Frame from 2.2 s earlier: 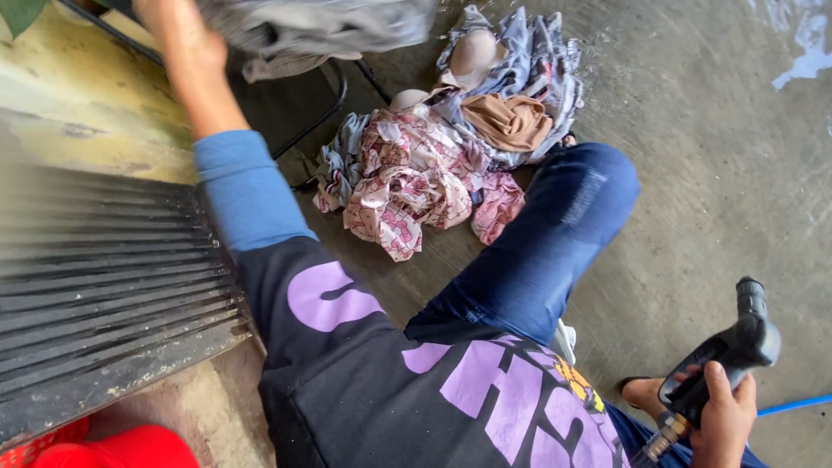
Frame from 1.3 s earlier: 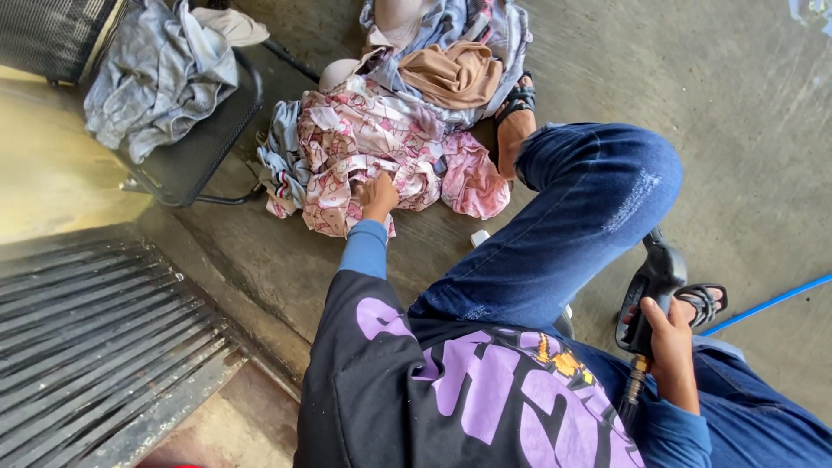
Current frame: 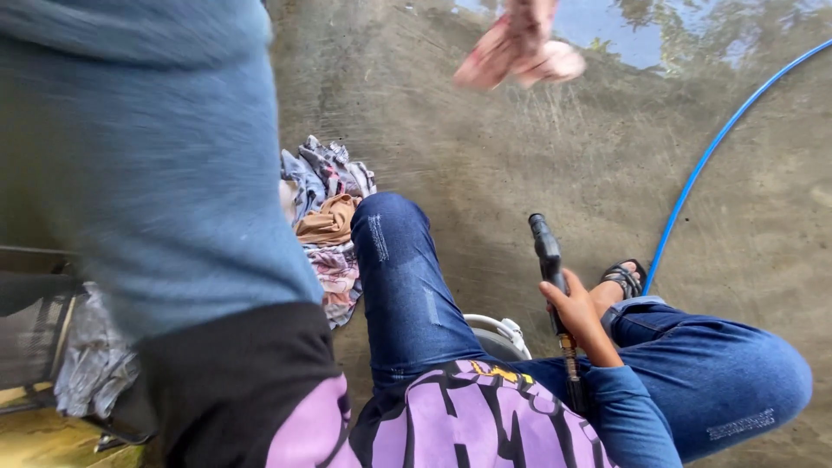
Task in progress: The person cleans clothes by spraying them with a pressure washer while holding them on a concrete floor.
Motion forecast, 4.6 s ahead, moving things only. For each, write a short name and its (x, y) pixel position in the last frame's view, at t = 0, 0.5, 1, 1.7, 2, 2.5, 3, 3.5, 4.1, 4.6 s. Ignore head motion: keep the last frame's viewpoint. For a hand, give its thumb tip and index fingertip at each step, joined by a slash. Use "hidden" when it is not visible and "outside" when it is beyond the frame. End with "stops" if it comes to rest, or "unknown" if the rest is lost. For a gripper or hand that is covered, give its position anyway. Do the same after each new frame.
black pressure washer gun: (553, 270) (621, 270) (616, 272) (586, 288) (579, 300) (576, 299) (568, 297) (575, 297) (605, 296) (610, 292)
pink patterned pajama pants: hidden (527, 118) (509, 166) (504, 163) (504, 164) (504, 166) (505, 169) (508, 167) (512, 166) (505, 173)
right hand: (537, 282)/(556, 270) (615, 288)/(629, 275) (616, 308)/(612, 310) (594, 328)/(589, 333) (587, 334)/(587, 338) (586, 331)/(585, 334) (576, 330)/(575, 335) (584, 331)/(580, 336) (613, 330)/(608, 332) (617, 329)/(613, 333)

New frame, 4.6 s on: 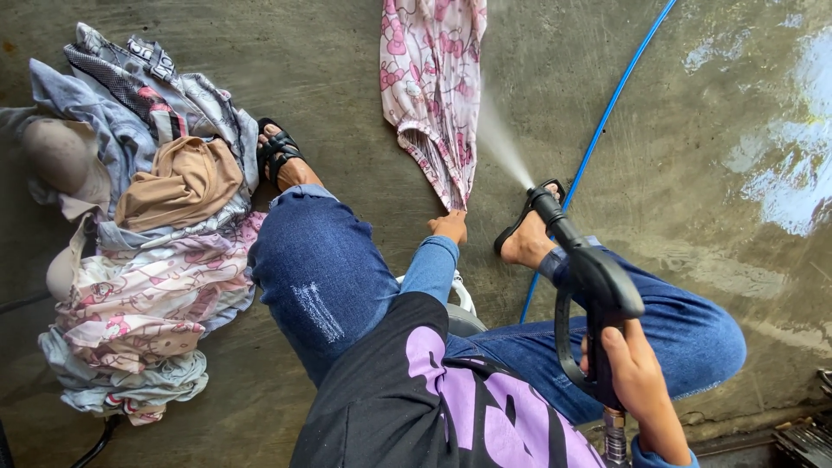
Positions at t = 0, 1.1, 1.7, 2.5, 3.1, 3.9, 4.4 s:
black pressure washer gun: (594, 279) (549, 283) (536, 288) (598, 263) (606, 255) (576, 279) (562, 280)
pink patterned pajama pants: (433, 85) (433, 109) (434, 110) (442, 112) (439, 111) (443, 136) (439, 132)
left hand: (460, 239)/(463, 212) (485, 277)/(484, 248) (479, 274)/(482, 245) (492, 283)/(483, 275) (447, 198)/(446, 198) (467, 238)/(463, 228) (468, 238)/(464, 228)
right hand: (607, 328)/(598, 326) (564, 325)/(556, 316) (551, 328)/(545, 325) (606, 306)/(594, 291) (613, 296)/(602, 292) (590, 319)/(582, 315) (578, 325)/(570, 322)

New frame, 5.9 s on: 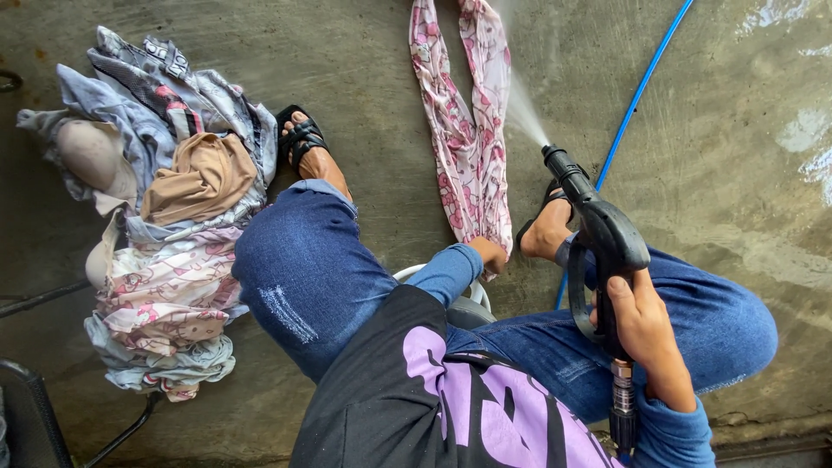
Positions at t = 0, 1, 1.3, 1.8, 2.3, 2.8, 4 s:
black pressure washer gun: (607, 239) (596, 193) (600, 211) (563, 228) (548, 230) (546, 215) (506, 137)
pink patterned pajama pants: (471, 143) (461, 110) (465, 129) (466, 123) (466, 122) (457, 129) (451, 130)
left hand: (492, 275)/(494, 268) (484, 186)/(485, 189) (511, 239)/(511, 237) (475, 180)/(486, 158) (475, 199)/(485, 177) (472, 177)/(474, 179) (469, 189)/(472, 193)
right hand: (612, 276)/(610, 274) (606, 234)/(599, 240) (607, 257)/(599, 255) (581, 271)/(575, 268) (562, 273)/(560, 264) (559, 256)/(556, 247) (514, 173)/(522, 175)

